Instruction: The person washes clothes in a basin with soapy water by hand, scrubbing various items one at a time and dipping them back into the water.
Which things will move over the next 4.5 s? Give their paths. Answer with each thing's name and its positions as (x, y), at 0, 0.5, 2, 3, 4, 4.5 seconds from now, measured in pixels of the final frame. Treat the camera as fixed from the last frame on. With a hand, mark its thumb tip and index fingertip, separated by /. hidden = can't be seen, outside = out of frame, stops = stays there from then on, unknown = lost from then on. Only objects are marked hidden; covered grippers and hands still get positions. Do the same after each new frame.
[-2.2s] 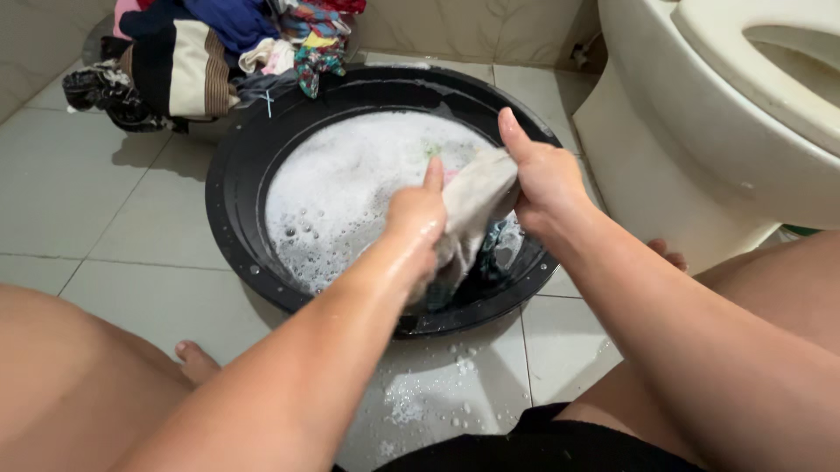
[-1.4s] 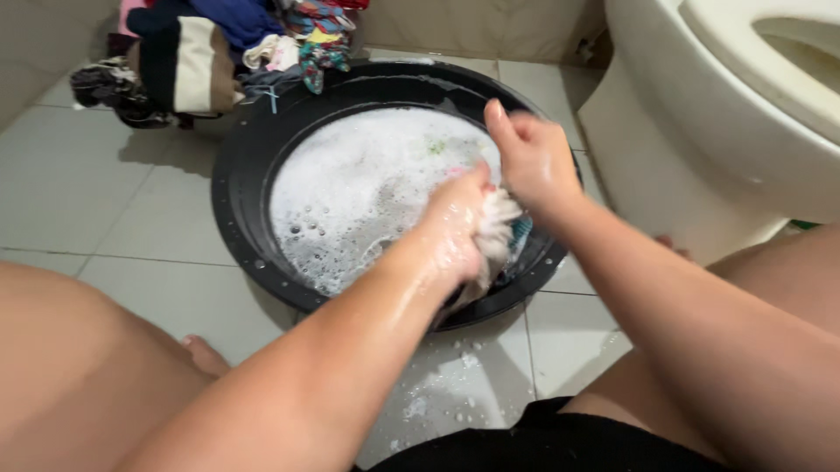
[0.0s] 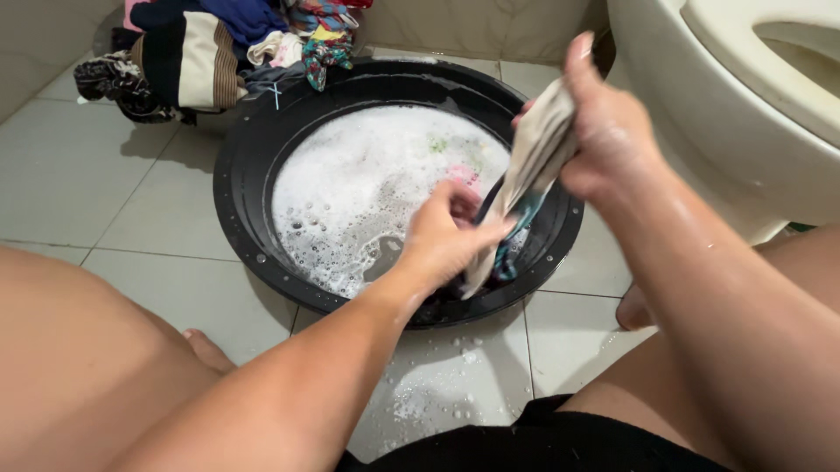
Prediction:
cream, teal and dark patterned garment: (521, 184) (445, 239) (477, 205) (489, 207) (524, 207) (444, 234)
left hand: (487, 218)/(476, 207) (477, 192)/(492, 201) (407, 135)/(416, 171) (443, 153)/(477, 167) (490, 205)/(489, 214) (461, 171)/(492, 180)
right hand: (586, 38)/(543, 91) (434, 208)/(465, 212) (511, 107)/(508, 147) (523, 100)/(510, 140) (592, 67)/(578, 116) (402, 194)/(440, 216)

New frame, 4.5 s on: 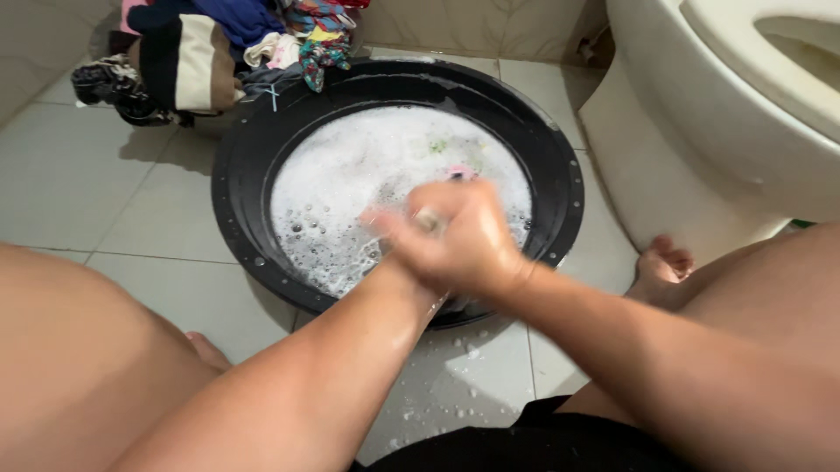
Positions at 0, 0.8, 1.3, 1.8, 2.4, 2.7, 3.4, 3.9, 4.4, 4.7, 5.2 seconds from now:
cream, teal and dark patterned garment: (440, 236) (505, 202) (480, 162) (481, 273) (453, 203) (458, 188) (461, 258) (448, 207) (460, 216) (442, 210) (488, 253)
left hand: (457, 173)/(487, 182) (487, 119)/(527, 146) (373, 121)/(421, 128) (473, 191)/(495, 198) (392, 58)/(465, 88) (396, 96)/(413, 143) (449, 155)/(485, 179) (442, 120)/(451, 129) (444, 122)/(444, 146) (393, 87)/(407, 115) (479, 194)/(495, 190)
right hand: (397, 195)/(435, 218) (594, 72)/(570, 120) (547, 71)/(519, 102) (434, 179)/(443, 178) (505, 177)/(488, 190) (537, 105)/(511, 122) (431, 177)/(443, 197) (478, 153)/(476, 158) (484, 142)/(486, 151) (483, 147)/(487, 180) (449, 158)/(452, 173)

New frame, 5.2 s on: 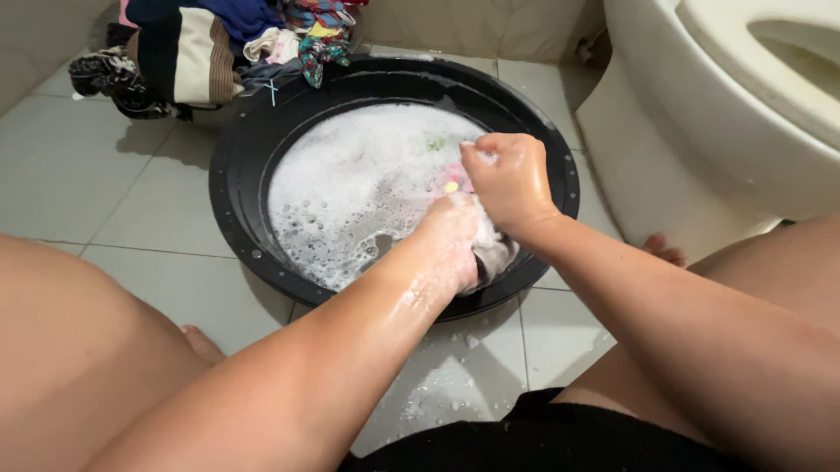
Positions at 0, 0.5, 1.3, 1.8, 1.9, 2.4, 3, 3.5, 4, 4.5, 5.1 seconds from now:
cream, teal and dark patterned garment: (490, 243) (491, 206) (471, 263) (483, 235) (489, 211) (473, 194) (475, 243) (477, 264) (514, 193) (473, 200) (472, 259)
left hand: (481, 184)/(497, 179) (485, 117)/(526, 155) (455, 168)/(476, 186) (466, 140)/(501, 174) (471, 116)/(494, 153) (435, 120)/(445, 140) (455, 157)/(487, 162) (449, 145)/(484, 157) (469, 174)/(459, 163) (440, 142)/(467, 151) (457, 139)/(490, 158)
right hand: (450, 145)/(453, 161) (538, 82)/(544, 136) (428, 173)/(444, 180) (478, 137)/(488, 152) (525, 105)/(531, 139) (503, 166)/(523, 133) (408, 183)/(439, 181) (441, 158)/(453, 184) (529, 136)/(531, 138) (474, 137)/(474, 144) (441, 162)/(449, 179)

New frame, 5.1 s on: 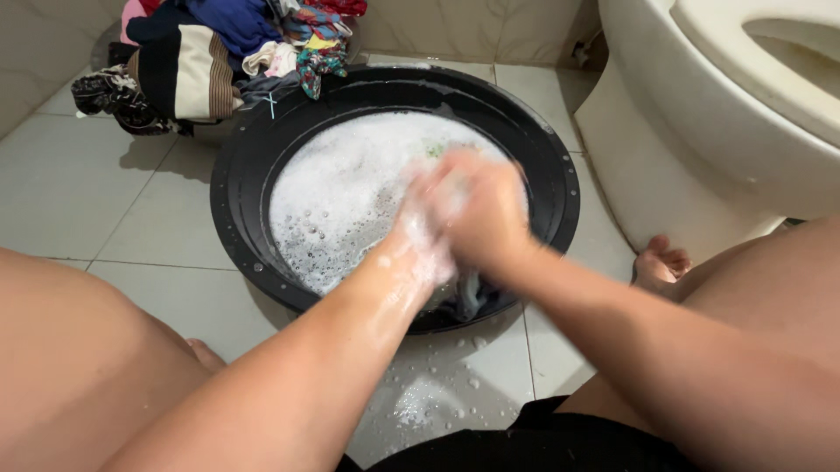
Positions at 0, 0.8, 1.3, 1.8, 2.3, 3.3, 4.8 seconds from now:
cream, teal and dark patterned garment: (463, 269) (440, 251) (435, 251) (455, 196) (434, 167) (455, 225) (427, 246)
left hand: (445, 149)/(478, 167) (436, 184)/(467, 185) (420, 156)/(449, 168) (431, 112)/(438, 134) (339, 90)/(362, 101) (441, 155)/(462, 172) (390, 203)/(396, 205)
right hand: (429, 173)/(438, 190) (412, 182)/(435, 196) (404, 187)/(412, 203) (499, 119)/(459, 165) (497, 123)/(486, 124) (490, 106)/(477, 161) (515, 170)/(522, 200)

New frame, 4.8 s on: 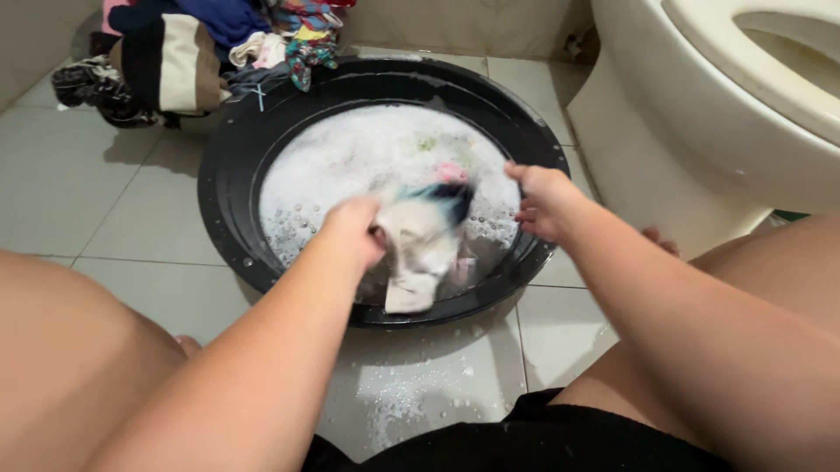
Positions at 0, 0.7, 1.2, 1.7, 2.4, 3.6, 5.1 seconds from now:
cream, teal and dark patterned garment: (423, 239) (399, 192) (428, 235) (426, 242) (447, 211) (468, 213) (442, 233)
left hand: (384, 196)/(390, 198) (306, 138)/(354, 135) (411, 173)/(449, 175) (393, 170)/(422, 179) (355, 187)/(371, 193) (417, 135)/(440, 147) (449, 180)/(475, 195)
right hand: (510, 161)/(517, 191) (446, 163)/(438, 178) (387, 194)/(404, 189) (429, 187)/(441, 184) (474, 115)/(480, 154) (464, 151)/(463, 161) (416, 196)/(420, 194)

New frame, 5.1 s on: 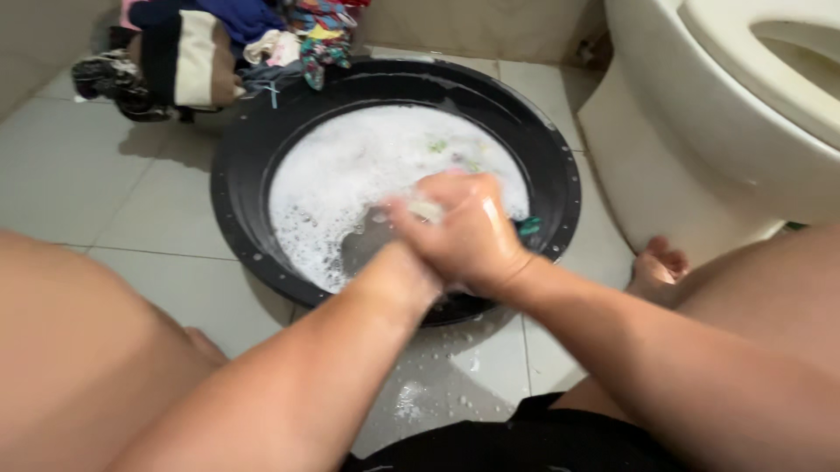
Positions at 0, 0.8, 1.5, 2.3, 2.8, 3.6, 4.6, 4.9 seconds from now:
cream, teal and dark patterned garment: (446, 236) (464, 208) (452, 265) (447, 244) (415, 195) (451, 211) (461, 260) (470, 225)
left hand: (454, 184)/(479, 199) (411, 107)/(434, 120) (431, 188)/(460, 192) (430, 197)/(457, 210) (398, 122)/(423, 134) (449, 125)/(452, 144) (449, 194)/(479, 203) (433, 132)/(470, 151)
right hand: (422, 198)/(426, 196) (516, 140)/(515, 156) (417, 197)/(427, 193) (459, 159)/(450, 179) (522, 98)/(506, 153) (465, 174)/(450, 162) (412, 192)/(423, 217) (475, 135)/(473, 151)

